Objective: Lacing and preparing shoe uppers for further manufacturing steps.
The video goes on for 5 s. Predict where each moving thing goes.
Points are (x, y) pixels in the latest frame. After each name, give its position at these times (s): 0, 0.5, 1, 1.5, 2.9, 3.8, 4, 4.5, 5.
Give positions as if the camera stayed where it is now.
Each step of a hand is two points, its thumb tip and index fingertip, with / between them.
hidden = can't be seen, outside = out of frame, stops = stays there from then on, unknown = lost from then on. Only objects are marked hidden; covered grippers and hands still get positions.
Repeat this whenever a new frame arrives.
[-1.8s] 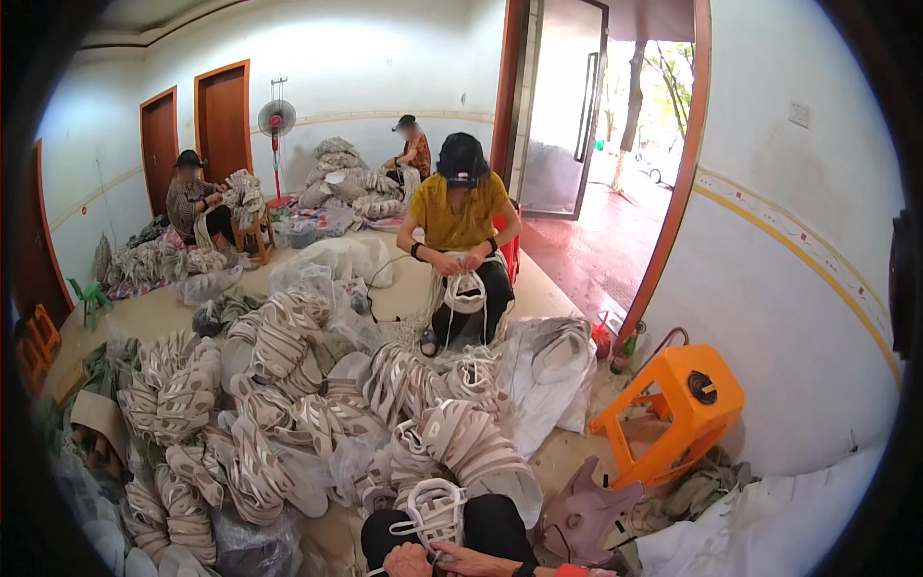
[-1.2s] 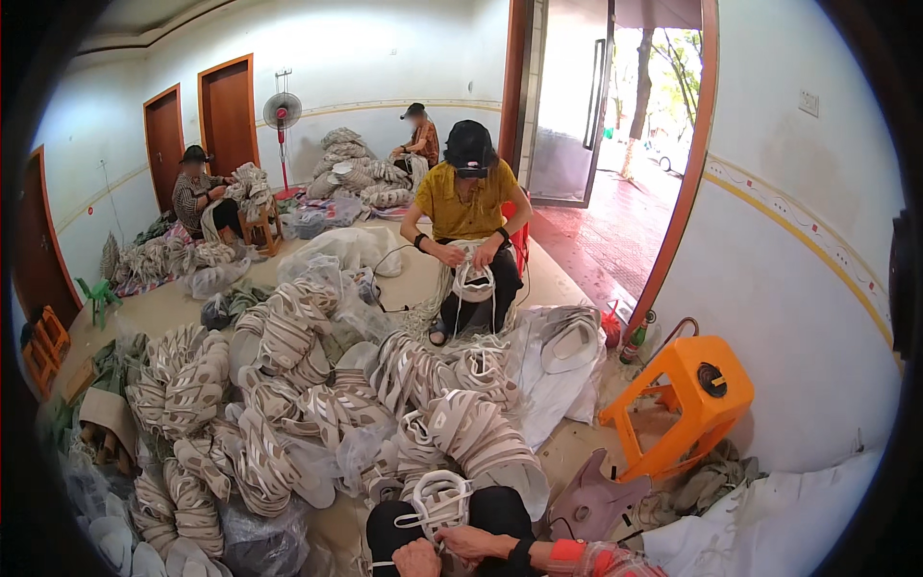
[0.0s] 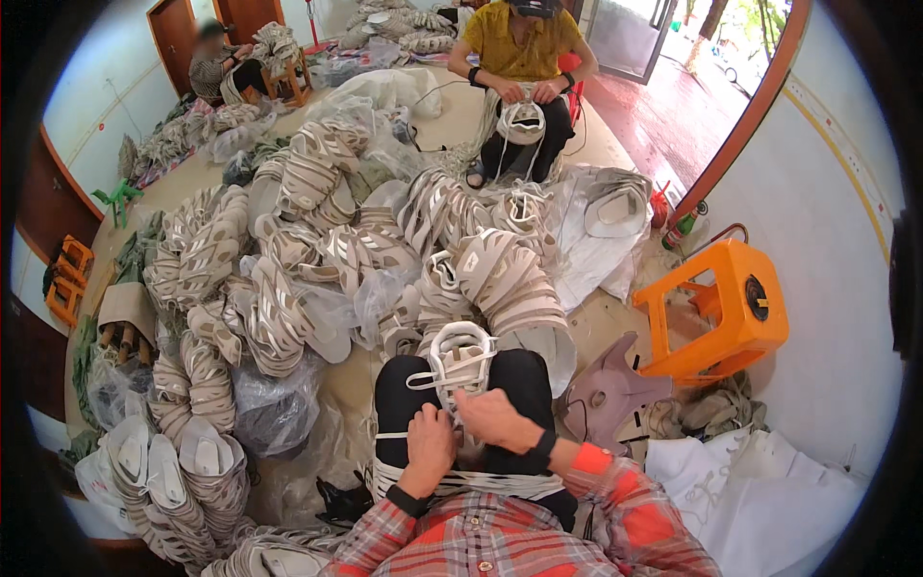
white shoelace: (444, 397) (447, 395) (562, 406) (476, 396) (474, 398) (470, 397) (460, 402) (329, 407) (379, 451)
left hand: (450, 427)/(444, 418) (423, 393)/(427, 403) (442, 413)/(444, 404) (459, 407)/(455, 390) (457, 411)/(474, 390) (447, 391)/(445, 380) (431, 419)/(431, 423) (79, 387)/(79, 390) (290, 394)/(294, 383)
right hand: (467, 408)/(469, 398) (508, 353)/(500, 349) (839, 352)/(835, 347) (535, 388)/(529, 381) (487, 400)/(485, 391) (489, 404)/(489, 396) (480, 406)/(488, 401) (479, 401)/(480, 396) (425, 450)/(426, 443)

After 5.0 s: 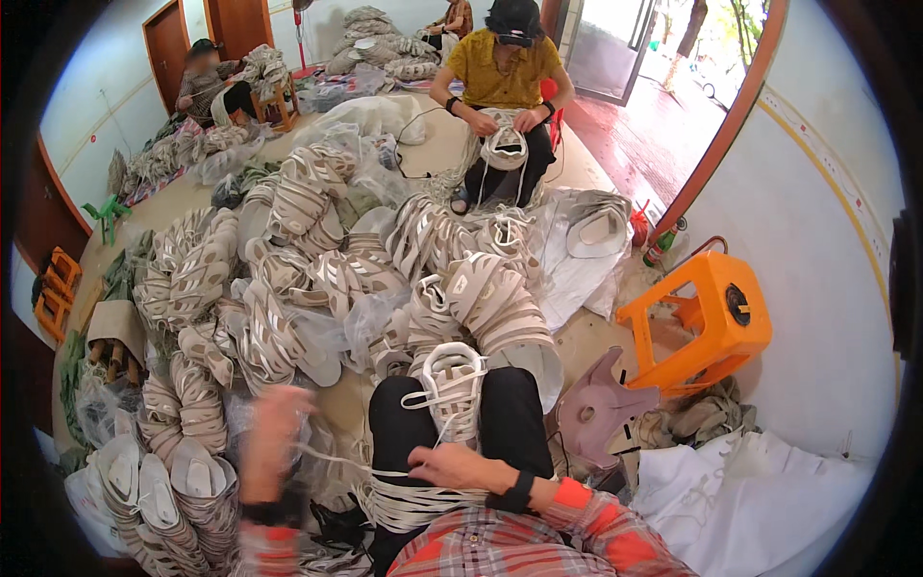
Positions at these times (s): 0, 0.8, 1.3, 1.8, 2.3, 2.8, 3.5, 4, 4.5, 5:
white shoelace: (378, 470) (433, 415) (436, 402) (436, 402) (436, 405) (446, 399) (539, 397) (614, 436) (363, 438) (434, 407)
left hand: (289, 414)/(293, 403) (427, 414)/(421, 418) (439, 404)/(426, 409) (431, 410)/(425, 410) (444, 414)/(433, 414) (444, 430)/(442, 419) (433, 435)/(438, 428) (539, 449)/(546, 441) (196, 427)/(197, 415) (437, 410)/(432, 408)
right hand: (423, 469)/(423, 462) (452, 432)/(435, 418) (448, 414)/(433, 409) (459, 406)/(439, 406) (450, 414)/(444, 407) (511, 373)/(513, 367) (733, 349)/(736, 341) (858, 347)/(856, 329) (598, 348)/(590, 349) (516, 409)/(511, 411)

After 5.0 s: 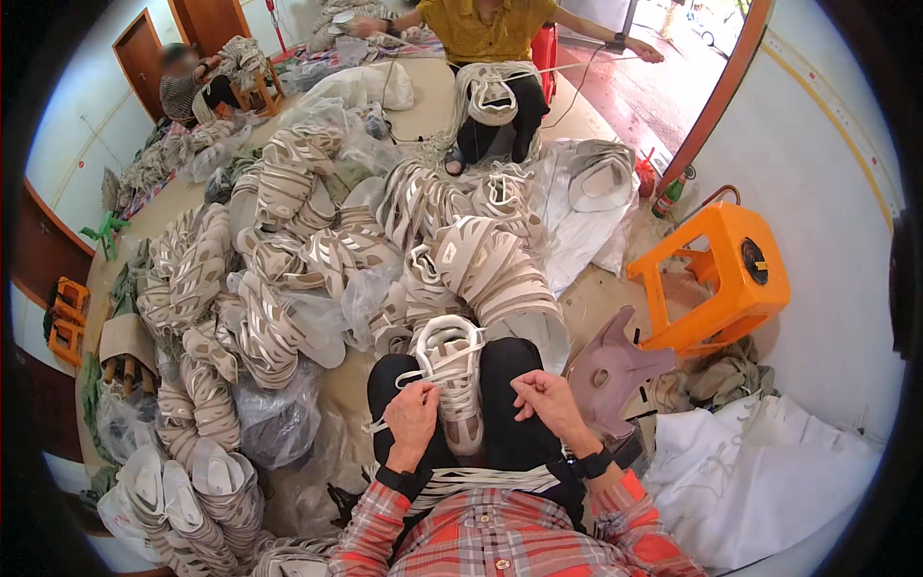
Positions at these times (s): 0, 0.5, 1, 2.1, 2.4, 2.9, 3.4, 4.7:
white shoelace: (433, 385) (433, 381) (431, 383) (490, 378) (457, 385) (532, 380) (497, 442) (499, 379)
left hand: (436, 389)/(432, 386) (438, 385)/(435, 385) (438, 386)/(434, 383) (450, 421)/(446, 422) (441, 461)/(439, 460) (471, 394)/(475, 376) (496, 423)/(496, 412) (454, 373)/(465, 371)
right hand: (518, 384)/(514, 385) (508, 395)/(505, 398) (506, 396)/(504, 399) (598, 374)/(596, 360) (515, 379)/(518, 374) (714, 354)/(713, 353) (553, 372)/(550, 364) (479, 381)/(477, 367)

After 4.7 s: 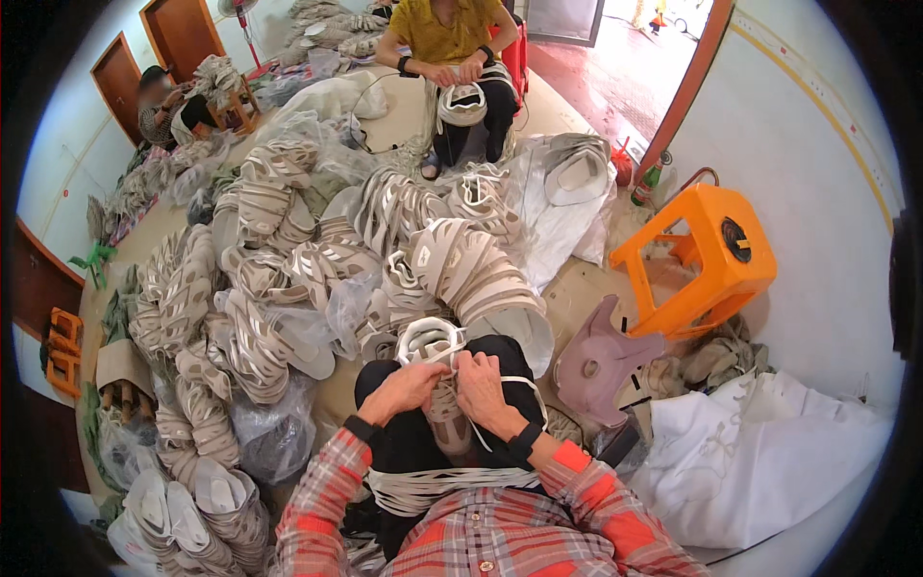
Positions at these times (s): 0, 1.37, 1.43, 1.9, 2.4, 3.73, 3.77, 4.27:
white shoelace: (483, 378) (388, 377) (366, 379) (385, 429) (419, 397) (405, 383) (406, 383) (433, 370)
left hand: (437, 375)/(449, 373) (219, 385)/(218, 377) (167, 386)/(164, 380) (257, 410)/(259, 397) (408, 387)/(406, 386) (319, 405)/(321, 386) (321, 404)/(322, 385) (408, 404)/(408, 402)
right hand: (463, 381)/(460, 367) (484, 414)/(488, 405) (467, 390)/(468, 383) (411, 435)/(410, 427) (437, 378)/(431, 363) (448, 321)/(449, 327) (453, 320)/(455, 326) (592, 290)/(592, 278)

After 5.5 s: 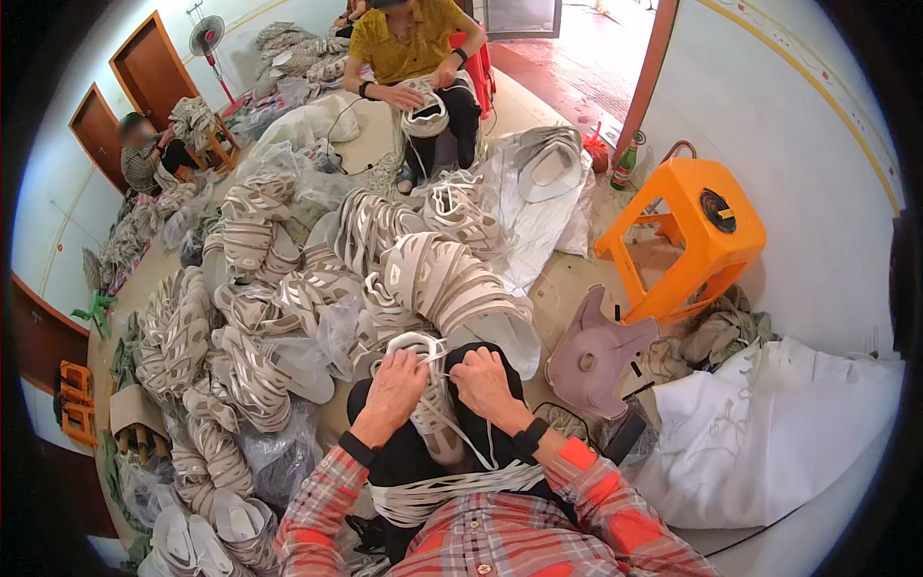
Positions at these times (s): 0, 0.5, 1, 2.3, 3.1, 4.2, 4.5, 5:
beige laced shoe upper: (430, 397) (428, 396) (429, 399) (420, 397) (426, 405) (413, 399) (416, 398) (451, 375)
white shoelace: (444, 410) (445, 411) (443, 415) (401, 388) (426, 386) (413, 412) (417, 409) (446, 370)
large stack of beige shoe uppers: (454, 291) (454, 291) (454, 291) (454, 291) (454, 291) (454, 291) (456, 297) (424, 269)
left hand: (417, 383)/(419, 376) (428, 376)/(427, 373) (428, 374)/(428, 367) (301, 425)/(306, 429) (411, 356)/(415, 352) (367, 351)/(369, 341) (412, 361)/(415, 353) (417, 339)/(435, 334)
right hand: (458, 379)/(456, 378) (450, 377)/(450, 377) (444, 375)/(443, 366) (461, 406)/(464, 398) (418, 376)/(418, 367) (468, 347)/(459, 313) (506, 337)/(514, 300) (490, 279)/(492, 269)

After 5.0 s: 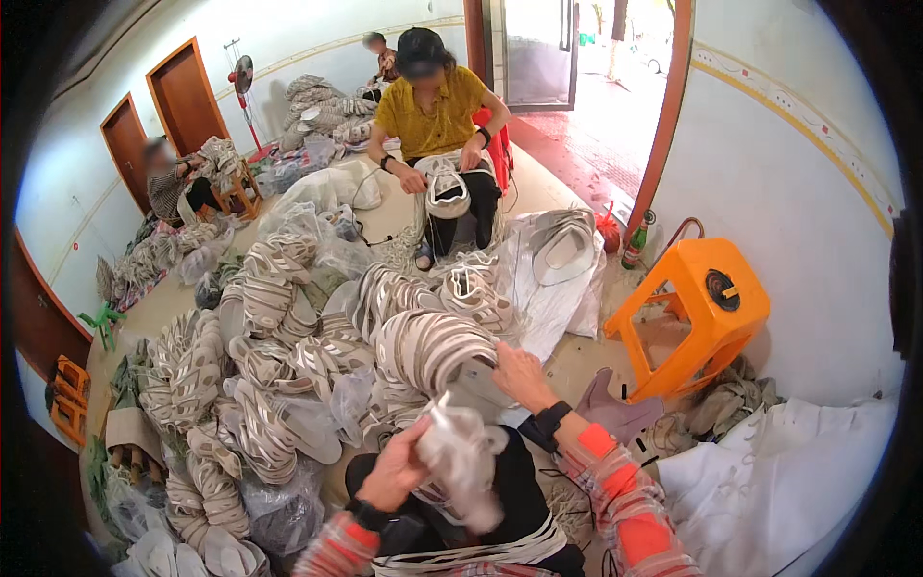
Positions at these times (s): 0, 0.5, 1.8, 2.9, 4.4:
beige laced shoe upper: (460, 459) (506, 425) hidden hidden hidden
large stack of beige shoe uppers: (437, 355) (455, 360) (275, 441) stops
smaller stack of beige shoe uppers: (395, 404) (395, 404) (402, 476) (358, 423) (358, 423)
beige unlaced shoe upper: hidden hidden (440, 530) (427, 468) (423, 486)
left hand: (428, 422)/(445, 418) (458, 438)/(465, 426) (399, 483)/(417, 473) (413, 506)/(412, 492) (417, 455)/(408, 444)
right hand: (499, 367)/(501, 358) (530, 397)/(525, 384) (456, 483)/(398, 473) (416, 409)/(402, 402) (441, 492)/(438, 486)

